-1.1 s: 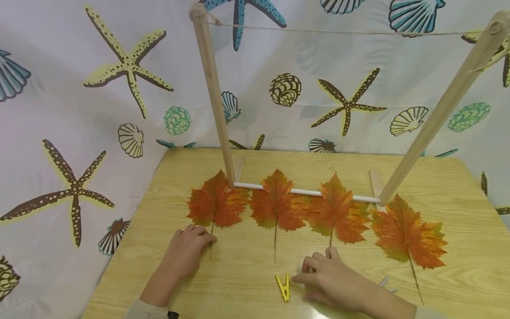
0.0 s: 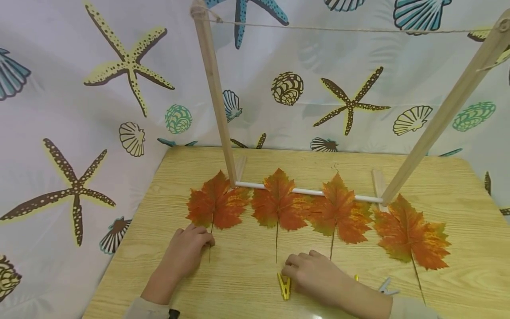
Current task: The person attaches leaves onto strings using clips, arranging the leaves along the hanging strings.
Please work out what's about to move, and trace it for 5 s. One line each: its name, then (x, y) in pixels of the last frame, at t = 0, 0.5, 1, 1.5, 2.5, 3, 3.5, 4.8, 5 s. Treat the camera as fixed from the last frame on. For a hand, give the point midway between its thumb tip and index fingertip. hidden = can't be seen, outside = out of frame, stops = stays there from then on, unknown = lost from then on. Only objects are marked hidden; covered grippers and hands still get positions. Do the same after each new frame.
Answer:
orange maple leaf: (217, 203) (216, 203) (217, 205) (218, 208) (212, 215) (214, 214) (208, 221) (217, 220) (218, 222)
yellow clothespin: (284, 286) (284, 290) (285, 290) (285, 289) (280, 285) (280, 275) (281, 265) (290, 235) (290, 232)
left hand: (203, 236) (204, 238) (206, 239) (211, 242) (217, 243) (225, 240) (232, 235) (241, 218) (242, 216)
right hand: (271, 266) (268, 271) (272, 275) (274, 276) (265, 272) (264, 263) (265, 255) (273, 228) (273, 225)

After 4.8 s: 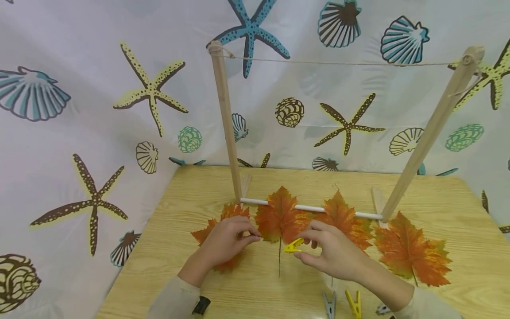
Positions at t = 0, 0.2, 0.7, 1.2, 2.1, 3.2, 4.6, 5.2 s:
orange maple leaf: (223, 232) (224, 234) (230, 233) (240, 230) (244, 220) (256, 197) (257, 170) (257, 160)
yellow clothespin: (294, 246) (294, 243) (298, 224) (295, 209) (289, 179) (285, 147) (273, 104) (267, 87)
left hand: (247, 230) (247, 228) (251, 217) (252, 206) (243, 182) (248, 158) (246, 131) (244, 118)
right hand: (278, 239) (278, 236) (281, 219) (280, 206) (273, 181) (268, 152) (254, 112) (248, 98)

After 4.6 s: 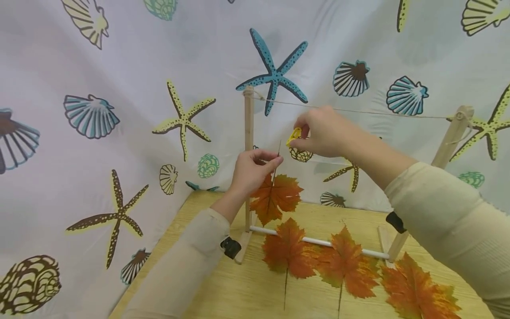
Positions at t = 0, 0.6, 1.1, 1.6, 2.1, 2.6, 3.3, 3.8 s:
orange maple leaf: (273, 195) (274, 185) (274, 179) (275, 172) (275, 167) (271, 163) (271, 158) (269, 157)
yellow clothespin: (294, 136) (290, 122) (287, 114) (286, 102) (285, 94) (284, 98) (277, 97) (278, 98)
left hand: (266, 158) (266, 147) (264, 143) (265, 136) (264, 132) (264, 128) (262, 124) (262, 124)
right hand: (276, 142) (273, 130) (273, 124) (272, 110) (271, 100) (270, 104) (265, 105) (263, 103)

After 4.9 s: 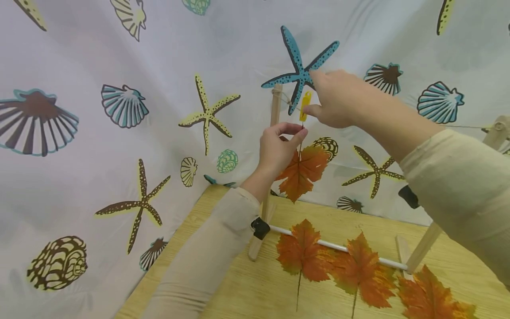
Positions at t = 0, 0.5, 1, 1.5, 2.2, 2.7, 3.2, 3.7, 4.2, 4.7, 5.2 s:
left hand: (287, 133) (285, 136) (282, 135) (282, 137) (282, 144) (285, 153) (286, 159) (289, 163) (293, 168) (291, 178) (291, 190)
right hand: (290, 99) (295, 120) (296, 123) (302, 118) (304, 129) (306, 148) (308, 157) (308, 170) (306, 177) (310, 188) (307, 204)

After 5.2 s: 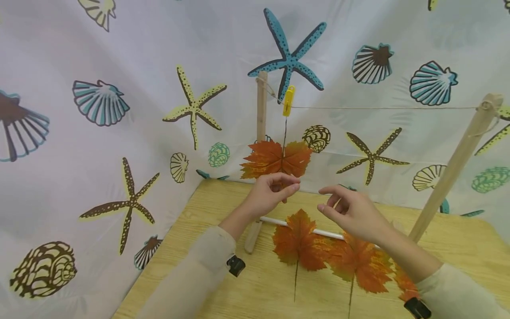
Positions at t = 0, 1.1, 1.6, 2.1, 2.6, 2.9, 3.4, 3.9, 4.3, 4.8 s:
left hand: (282, 183) (285, 215) (287, 226) (288, 238) (288, 247) (288, 254) (286, 261) stops
right hand: (298, 196) (300, 217) (305, 230) (304, 243) (299, 254) (301, 264) (307, 281) (316, 298) (320, 303) (322, 304)

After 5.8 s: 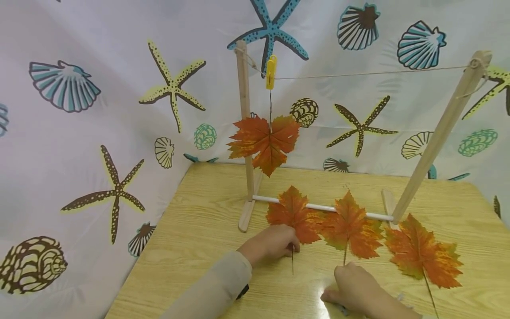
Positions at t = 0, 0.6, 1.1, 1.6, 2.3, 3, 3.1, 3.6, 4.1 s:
orange maple leaf: (292, 214) (286, 216) (284, 216) (282, 221) (280, 238) (283, 229) (283, 229) (288, 229) (292, 224)
gray-blue clothespin: (343, 309) (338, 292) (334, 277) (340, 258) (338, 234) (332, 210) (332, 210) (331, 206) (333, 198)
left hand: (279, 244) (280, 247) (284, 242) (290, 235) (293, 218) (291, 201) (291, 200) (289, 194) (288, 187)
right hand: (310, 280) (310, 279) (307, 270) (309, 253) (312, 231) (305, 205) (304, 204) (304, 202) (305, 195)

